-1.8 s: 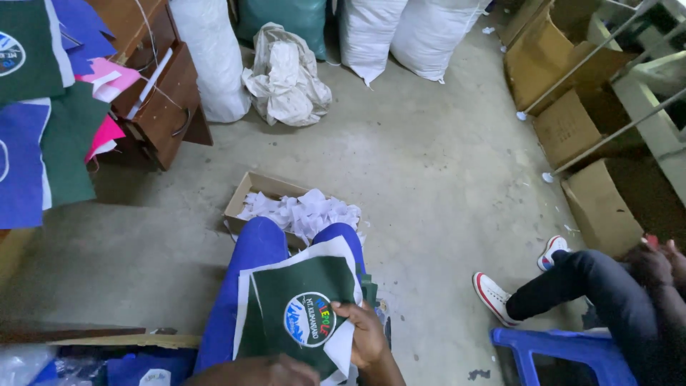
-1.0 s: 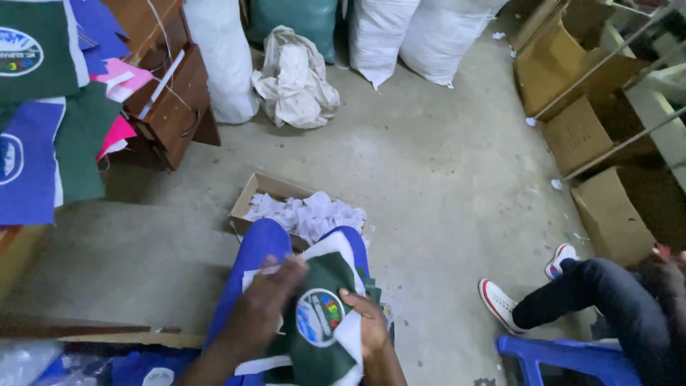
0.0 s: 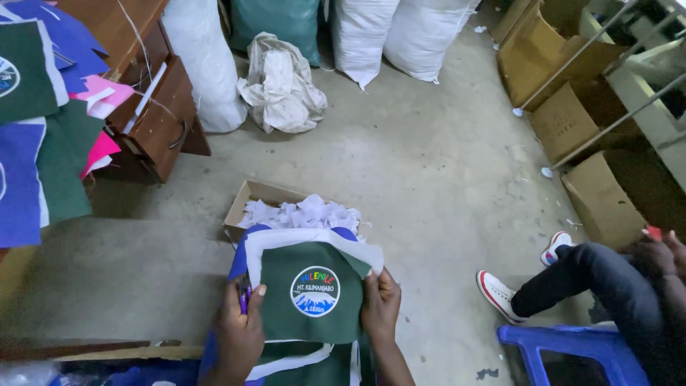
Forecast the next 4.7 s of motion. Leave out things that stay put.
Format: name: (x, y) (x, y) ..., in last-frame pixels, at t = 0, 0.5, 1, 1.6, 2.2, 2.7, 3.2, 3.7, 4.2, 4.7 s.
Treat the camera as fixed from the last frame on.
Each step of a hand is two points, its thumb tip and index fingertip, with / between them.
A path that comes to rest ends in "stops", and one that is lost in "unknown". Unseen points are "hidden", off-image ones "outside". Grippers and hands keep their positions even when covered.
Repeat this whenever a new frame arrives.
green fabric square with round logo and white backing: (312, 289) (310, 329) (312, 322) (314, 324) (311, 329) (311, 328) (312, 328) (312, 329) (312, 331) (310, 278)
purple thread snips: (244, 297) hidden hidden hidden hidden hidden (286, 342) (285, 343) (295, 293) (257, 293)
left hand: (261, 290)/(252, 281) (238, 321)/(241, 315) (282, 320)/(291, 307) (294, 339)/(320, 318) (263, 343)/(281, 317) (286, 344)/(285, 315) (280, 357)/(286, 328) (272, 358)/(287, 331) (303, 312)/(296, 282) (274, 286)/(267, 296)
right hand: (369, 270)/(358, 261) (353, 315)/(371, 310) (305, 334)/(324, 293) (304, 354)/(335, 289) (309, 369)/(335, 291) (308, 368)/(335, 291) (308, 366)/(335, 291) (307, 366)/(335, 291) (317, 372)/(327, 297) (359, 311)/(364, 284)

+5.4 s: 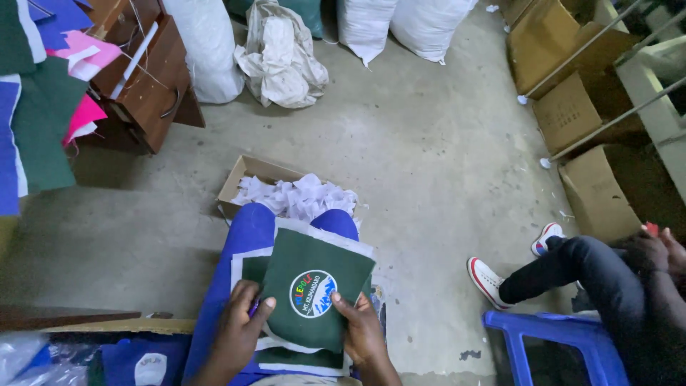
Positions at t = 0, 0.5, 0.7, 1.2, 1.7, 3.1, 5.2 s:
green fabric square with round logo and white backing: (315, 288) (297, 289) (296, 290) (299, 292) (296, 301) (290, 311) outside
purple thread snips: (254, 306) (306, 322) (304, 323) hidden hidden hidden hidden
left hand: (269, 298)/(270, 284) (306, 337)/(310, 304) (307, 335)/(308, 307) (310, 342)/(314, 313) (304, 337)/(311, 306) (301, 343)/(308, 317) (286, 367)/(313, 352)
right hand: (332, 294)/(332, 276) (327, 293)/(318, 288) (328, 294)/(317, 289) (330, 295)/(319, 296) (327, 295)/(311, 283) (325, 300)/(309, 292) unknown

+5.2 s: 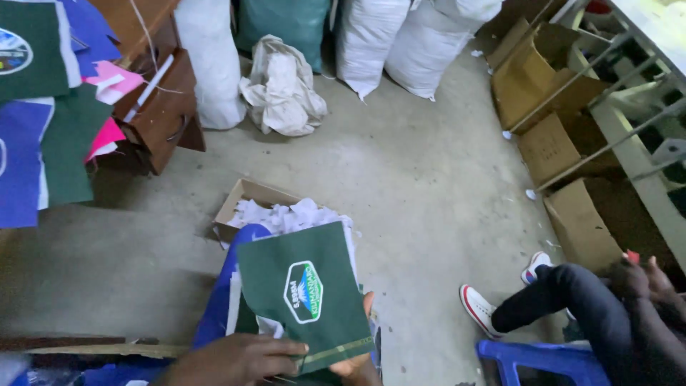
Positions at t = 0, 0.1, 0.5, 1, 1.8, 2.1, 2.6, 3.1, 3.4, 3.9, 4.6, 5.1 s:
green fabric piece with hexagonal logo: (304, 294) (303, 300) (298, 318) (315, 326) (314, 334) stops
purple thread snips: hidden hidden (278, 320) (308, 335) (307, 333) (304, 329) (305, 335) stops
left hand: (284, 382)/(309, 370) (270, 350)/(294, 335) (277, 324)/(291, 302) (307, 349)/(315, 313) (300, 341)/(310, 322) (298, 338)/(306, 313) (300, 342)/(308, 317) (302, 349)/(313, 325) (300, 353)/(313, 328) (299, 350)/(311, 326) (301, 348)/(313, 326) (301, 344)/(311, 325)

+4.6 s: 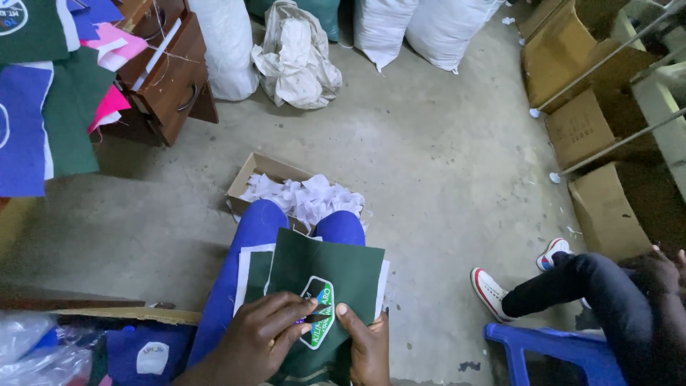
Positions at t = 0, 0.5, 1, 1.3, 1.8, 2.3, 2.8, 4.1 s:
left hand: (305, 325)/(316, 302) (305, 320)/(315, 301) (300, 330)/(311, 306) (300, 339)/(313, 315) (300, 334)/(315, 317) (303, 333)/(317, 315) (298, 333)/(309, 312) (297, 333)/(311, 318)
right hand: (340, 302)/(347, 278) (339, 301)/(351, 277) (351, 295)/(351, 279) (350, 291)/(350, 275) stops

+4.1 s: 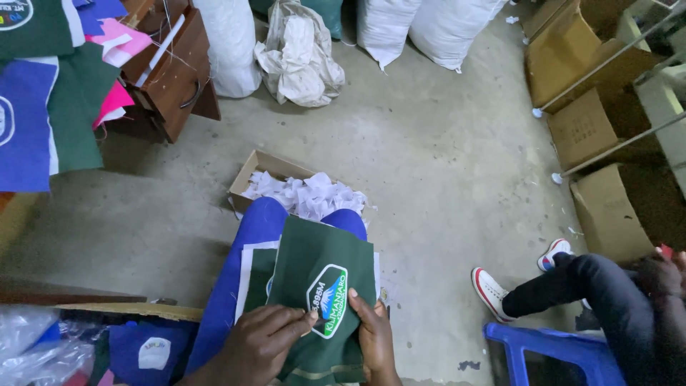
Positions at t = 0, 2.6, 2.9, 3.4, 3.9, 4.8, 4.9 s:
green fabric piece with hexagonal logo: (325, 299) outside outside hidden hidden hidden hidden
green fabric piece with hexagonal logo: hidden (315, 289) (354, 267) (336, 268) (344, 287) (329, 296) (329, 299)
purple thread snips: (314, 322) hidden hidden hidden hidden (317, 303) (315, 306)
left hand: (301, 330)/(316, 314) outside (287, 356)/(301, 318) (307, 350)/(314, 321) (232, 263)/(220, 244) (313, 314)/(319, 286) (315, 315)/(321, 287)
right hand: (352, 288)/(348, 273) (351, 285)/(350, 284) (378, 283)/(328, 284) (382, 283)/(358, 270) (365, 291)/(368, 272) (346, 305)/(342, 284) (343, 306)/(342, 282)

